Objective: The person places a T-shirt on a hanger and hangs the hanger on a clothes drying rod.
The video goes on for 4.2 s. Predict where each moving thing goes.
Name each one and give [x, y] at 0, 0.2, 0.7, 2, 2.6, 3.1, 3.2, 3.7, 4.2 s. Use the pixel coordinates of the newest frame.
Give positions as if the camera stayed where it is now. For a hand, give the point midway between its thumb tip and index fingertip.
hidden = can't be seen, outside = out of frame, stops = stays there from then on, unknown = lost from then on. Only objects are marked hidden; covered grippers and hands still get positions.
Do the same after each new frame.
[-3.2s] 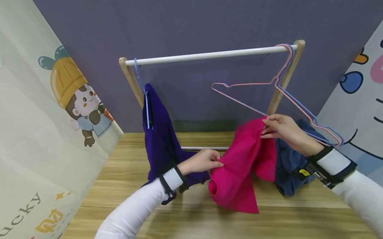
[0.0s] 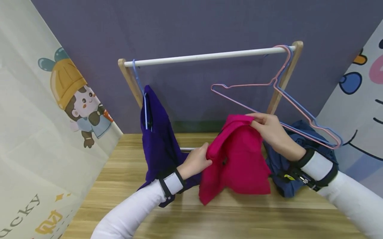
magenta T-shirt: [238, 156] [243, 151] [241, 147] [234, 152] [233, 158] [229, 166] stops
left hand: [212, 157] [205, 154] [192, 137] [197, 139] [204, 143] [206, 146] [206, 147] [206, 150] [206, 151]
right hand: [250, 118] [257, 119] [268, 117] [271, 136] [271, 140] [299, 109] [301, 108] [301, 105] [297, 102]

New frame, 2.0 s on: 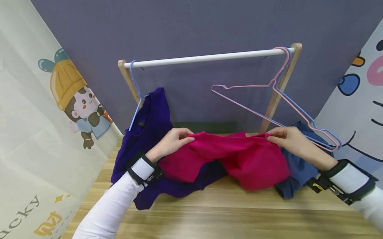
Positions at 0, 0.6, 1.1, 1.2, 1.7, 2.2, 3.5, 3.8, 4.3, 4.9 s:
magenta T-shirt: [233, 153] [232, 159] [228, 167] [228, 167] [227, 167] stops
pink hanger: [274, 97] [274, 97] [274, 97] [274, 97] [274, 97] [267, 97] [278, 112] [289, 125] [293, 135] [280, 139]
left hand: [196, 140] [204, 144] [205, 147] [206, 148] [205, 151] [205, 152] [203, 146] [200, 146] [198, 146] [201, 152]
right hand: [270, 137] [270, 141] [298, 110] [299, 110] [300, 107] [295, 103] [318, 118] [330, 128] [334, 139] [317, 143]

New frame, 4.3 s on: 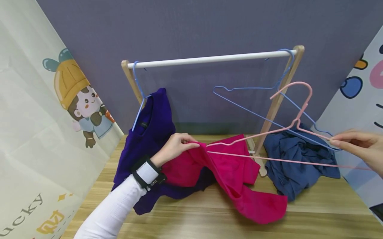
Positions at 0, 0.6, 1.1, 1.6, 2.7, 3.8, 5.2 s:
magenta T-shirt: [226, 169] [226, 169] [227, 170] [229, 168] [232, 164] [225, 160] [236, 152]
pink hanger: [294, 137] [281, 141] [258, 142] [243, 141] [219, 142] [200, 138] [205, 136]
left hand: [200, 146] [202, 152] [206, 151] [211, 147] [218, 138] [200, 135] [204, 134]
right hand: [336, 141] [319, 146] [291, 147] [276, 145] [250, 145] [257, 178] [267, 135]

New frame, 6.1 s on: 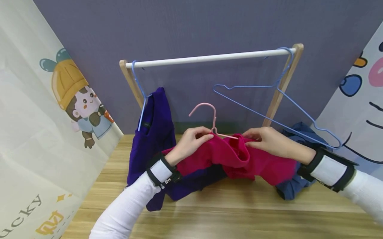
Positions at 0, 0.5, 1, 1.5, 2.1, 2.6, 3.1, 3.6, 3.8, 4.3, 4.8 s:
magenta T-shirt: [233, 156] [235, 158] [238, 162] [232, 164] [224, 169] [214, 168] [207, 159] [205, 153] [201, 148] [196, 145] [197, 146]
pink hanger: [215, 138] [224, 138] [231, 140] [227, 146] [215, 152] [203, 140] [196, 123] [188, 95] [184, 86] [177, 83] [180, 89]
left hand: [216, 136] [213, 141] [206, 141] [201, 141] [199, 136] [187, 126] [183, 132] [181, 137] [179, 137] [176, 137] [175, 138]
right hand: [245, 142] [255, 145] [261, 153] [258, 172] [241, 196] [228, 187] [214, 169] [200, 138] [194, 126] [183, 119] [186, 126]

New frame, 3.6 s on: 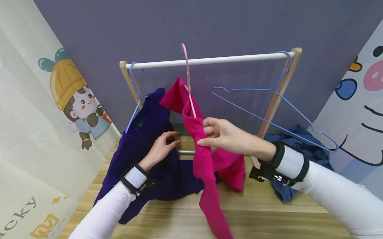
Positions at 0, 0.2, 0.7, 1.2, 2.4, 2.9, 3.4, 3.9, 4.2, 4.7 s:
magenta T-shirt: [206, 154] [203, 149] [197, 146] [198, 148] [201, 155] [204, 155] stops
pink hanger: [190, 97] [186, 87] [178, 85] [181, 91] [183, 96] stops
left hand: [180, 138] [178, 139] [175, 138] [174, 139] [177, 140] [182, 137] [183, 127] [198, 113] [231, 103] [311, 117]
right hand: [200, 140] [194, 127] [183, 120] [185, 127] [190, 138] [201, 149] [220, 156] [255, 164] [272, 169] [288, 170]

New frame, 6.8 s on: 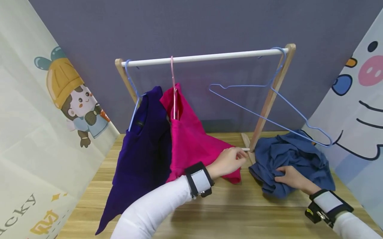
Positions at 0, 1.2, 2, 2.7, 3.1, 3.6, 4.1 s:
slate blue T-shirt: [290, 161] [272, 173] [258, 169] [250, 173] stops
left hand: [249, 159] [240, 160] [226, 144] [222, 133] [224, 136] [223, 134] [219, 131]
right hand: [278, 178] [269, 148] [262, 133] [264, 148] [264, 148] [270, 140] [273, 153]

